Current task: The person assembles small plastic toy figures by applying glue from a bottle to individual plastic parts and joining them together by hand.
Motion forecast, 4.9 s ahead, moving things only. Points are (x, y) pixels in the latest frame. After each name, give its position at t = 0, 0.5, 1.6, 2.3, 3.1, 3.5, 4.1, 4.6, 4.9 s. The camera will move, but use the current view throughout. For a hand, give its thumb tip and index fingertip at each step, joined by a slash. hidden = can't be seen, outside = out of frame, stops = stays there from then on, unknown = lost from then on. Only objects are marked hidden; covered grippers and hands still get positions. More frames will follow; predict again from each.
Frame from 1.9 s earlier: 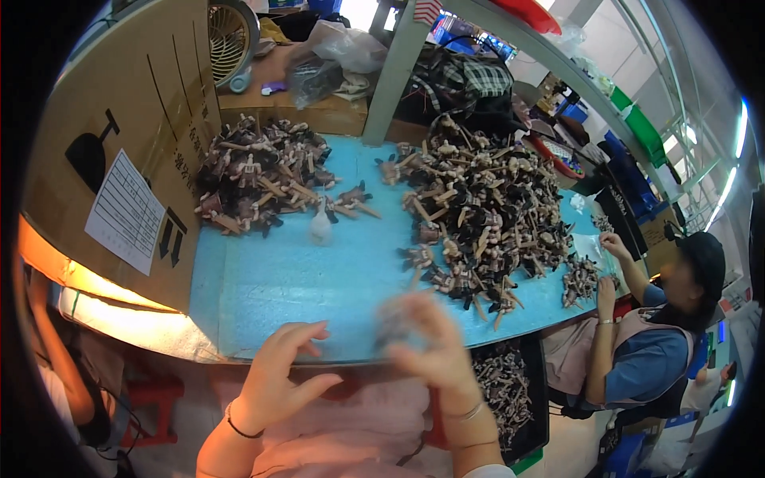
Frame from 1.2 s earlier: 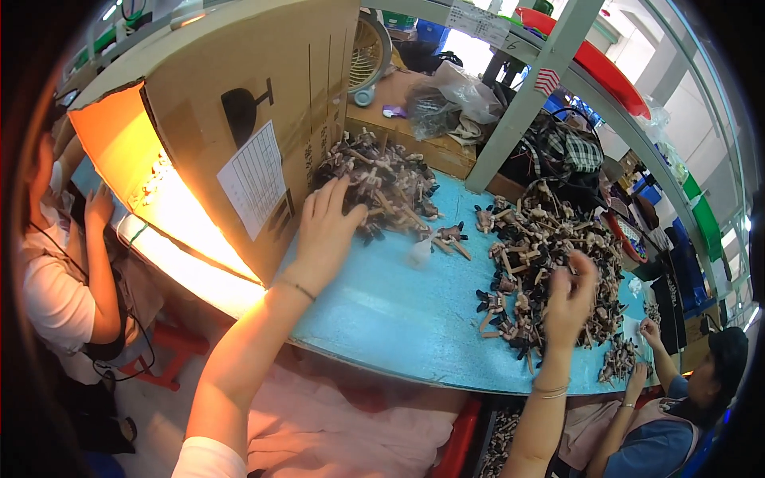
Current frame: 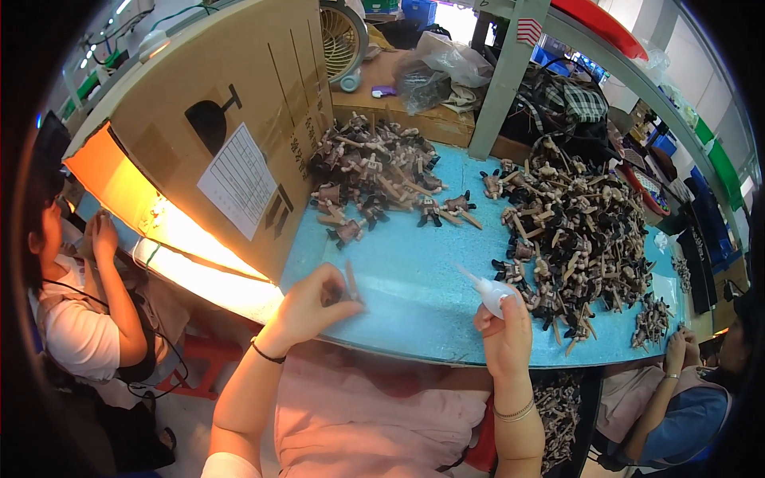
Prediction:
white glue bottle: (497, 296) (513, 316) (486, 405) (488, 413) (494, 416) (487, 418) (501, 407) stops
toy figure with sword: (341, 290) (354, 312) (361, 342) (358, 341) (355, 341) (354, 342) (355, 347) (362, 352) (361, 351)
left hand: (357, 311)/(344, 291) (353, 323)/(345, 303) (355, 345)/(342, 345) (354, 345)/(338, 344) (353, 351)/(330, 335) (358, 357)/(330, 337) (360, 365)/(330, 340) (364, 366)/(336, 347) (361, 364)/(333, 345)
right hand: (507, 295)/(494, 286) (518, 318)/(510, 302) (456, 447)/(498, 388) (464, 459)/(503, 400) (476, 455)/(512, 399) (463, 462)/(501, 402) (477, 461)/(511, 393) (480, 455)/(518, 396) (470, 442)/(513, 393)

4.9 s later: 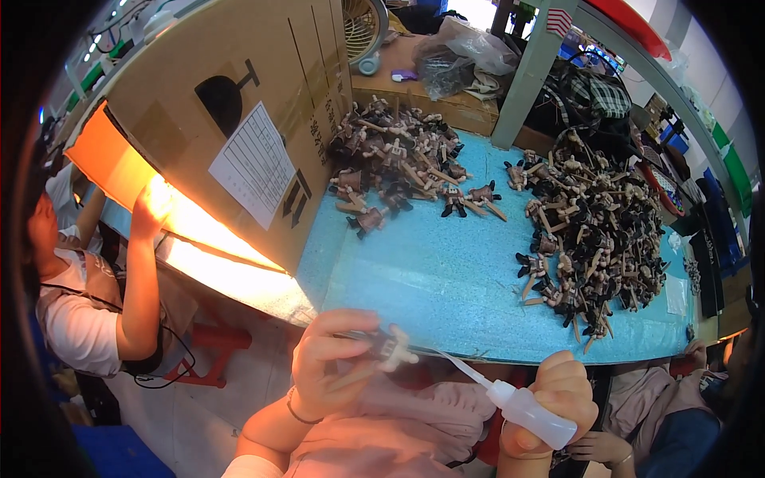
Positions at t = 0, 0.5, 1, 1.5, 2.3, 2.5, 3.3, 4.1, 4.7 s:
white glue bottle: (532, 413) (513, 274) (462, 224) stops
toy figure with sword: (387, 349) (354, 327) (284, 329) (207, 342) (351, 342) (395, 346) (415, 353) (404, 330) (458, 345)
small beige toy head: hidden hidden hidden hidden hidden (404, 332) (426, 342) (414, 316) (455, 327)
left hand: (386, 363)/(359, 344) (360, 339)/(340, 318) (295, 344)/(279, 325) (209, 350)/(200, 333) (335, 361)/(335, 336) (376, 362)/(378, 338) (404, 367)/(393, 351) (406, 345)/(390, 329) (422, 348)/(438, 321)
right hand: (504, 446)/(545, 395) (515, 277)/(523, 268) (471, 240)/(487, 223) (260, 224)/(267, 220) (378, 322)/(371, 309) (412, 332)/(411, 319) (442, 347)/(439, 337) (421, 355)/(425, 321) (450, 389)/(454, 318)

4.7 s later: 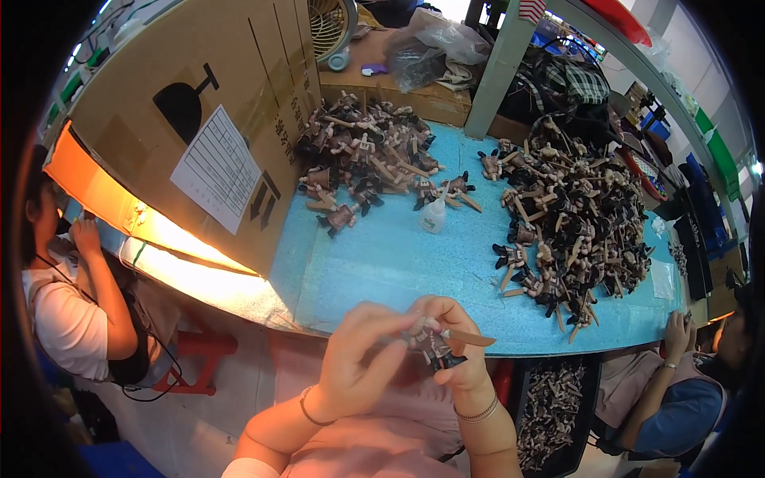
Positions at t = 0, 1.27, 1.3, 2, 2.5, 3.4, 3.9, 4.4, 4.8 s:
white glue bottle: (433, 215) (433, 215) (433, 215) (433, 215) (433, 215) (468, 264) (531, 387) (507, 418) (503, 419)
toy figure with sword: (338, 219) (338, 219) (338, 219) (338, 219) (343, 219) (347, 276) (372, 332) (370, 339) (370, 340)
left hand: (396, 347)/(410, 319) (414, 362)/(413, 316) (415, 361)/(413, 315) (409, 355)/(418, 313) (339, 243)/(330, 216) (353, 288)/(341, 268) (361, 328)/(345, 329) (363, 340)/(341, 341) (365, 344)/(344, 340)
right hand: (427, 388)/(428, 315) (430, 370)/(426, 316) (430, 371)/(427, 316) (416, 362)/(435, 310) (602, 200)/(627, 190) (453, 281)/(466, 261) (508, 416)/(545, 363) (470, 456)/(516, 398) unknown

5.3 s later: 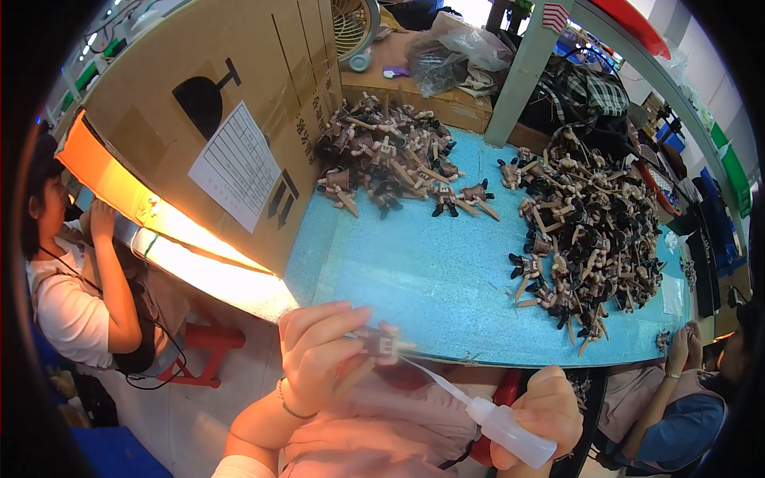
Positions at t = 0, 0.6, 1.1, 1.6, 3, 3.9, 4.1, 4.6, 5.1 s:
white glue bottle: (512, 433) (511, 437) (509, 436) (526, 413) (511, 257) (468, 224) stops
toy figure with sword: (380, 345) (375, 347) (373, 344) (372, 347) (333, 335) (165, 363) (168, 361) (267, 346) (406, 355)
left hand: (383, 351)/(354, 342) (364, 344)/(347, 339) (376, 357)/(350, 335) (378, 361)/(352, 337) (345, 344)/(321, 328) (187, 369)/(177, 360) (188, 368)/(180, 360) (286, 355)/(269, 337) (402, 373)/(404, 342)
right hand: (465, 470)/(515, 416) (471, 470)/(509, 428) (475, 469)/(522, 417) (499, 454)/(536, 395) (506, 263)/(509, 257) (234, 255)/(233, 240) (256, 250)/(262, 247) (339, 313)/(340, 298) (440, 341)/(441, 324)

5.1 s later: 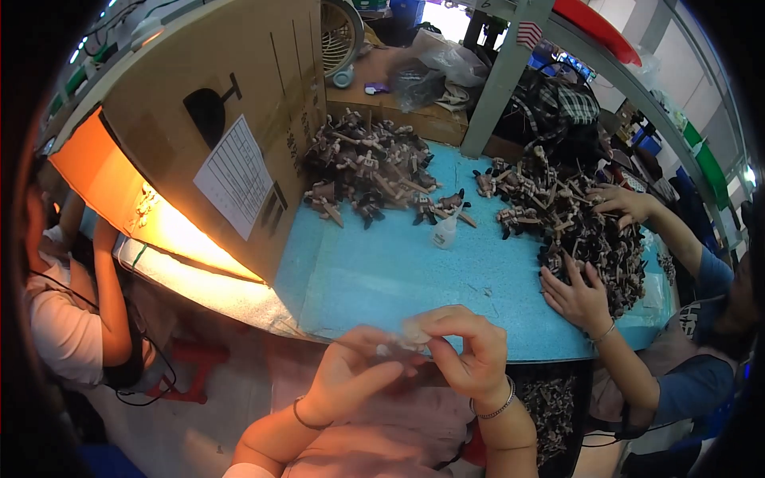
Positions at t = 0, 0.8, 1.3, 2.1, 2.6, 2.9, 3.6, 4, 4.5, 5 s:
toy figure with sword: (396, 350) (391, 338) (406, 336) (452, 344) (456, 351) (455, 340) (483, 328) (487, 333) (489, 334) (642, 233)
small beige toy head: (414, 331) (409, 321) (417, 320) (447, 322) (452, 330) (453, 323) (486, 312) (478, 316) (486, 317) hidden
left hand: (392, 370)/(392, 340) (404, 350)/(396, 330) (404, 344)/(397, 329) (428, 339)/(435, 310) (434, 344)/(442, 327) (456, 368)/(446, 317) (465, 368)/(470, 319) (478, 369)/(472, 308) (476, 370)/(477, 320) (433, 187)/(453, 176)
right hand: (426, 337)/(426, 320) (437, 338)/(440, 324) (432, 335)/(438, 325) (441, 380)/(462, 320) (446, 389)/(461, 326) (443, 368)/(455, 314) (463, 342)/(490, 294) (500, 350)/(476, 306) (490, 352)/(486, 309) (638, 232)/(651, 220)

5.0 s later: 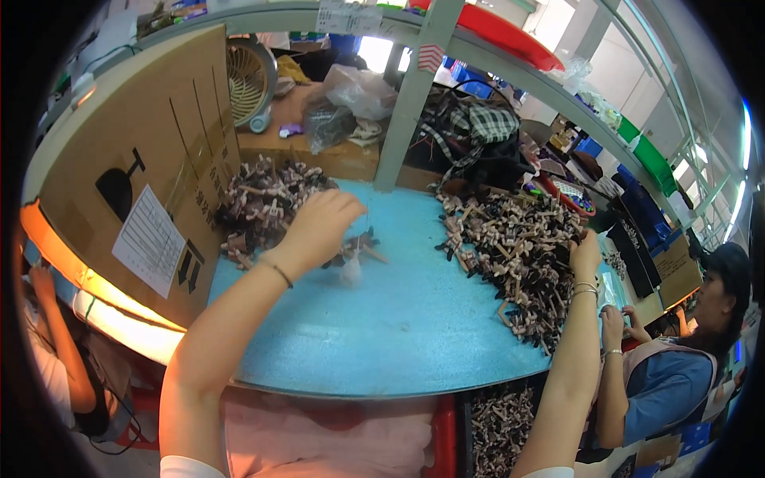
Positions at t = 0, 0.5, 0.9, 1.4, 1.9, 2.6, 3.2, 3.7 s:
white glue bottle: (350, 271) (350, 271) (353, 269) (401, 337) (427, 426) (420, 437) (421, 443) (426, 444)
toy figure with sword: (361, 244) (343, 218) (327, 196) (298, 337) (304, 375) (311, 378) (310, 382) (304, 379)
left hand: (340, 228)/(358, 216) (360, 243)/(363, 228) (332, 208)/(327, 197) (292, 347)/(283, 327) (298, 378)/(287, 380) (306, 382)/(292, 386) (304, 385)/(290, 387) (294, 380)/(285, 378)
right hand: (573, 239)/(587, 224) (525, 241)/(533, 220) (346, 288)/(360, 255) (394, 353)/(407, 335) (411, 456)/(444, 413) (401, 469)/(440, 422) (402, 477)/(438, 426) outside/(449, 428)

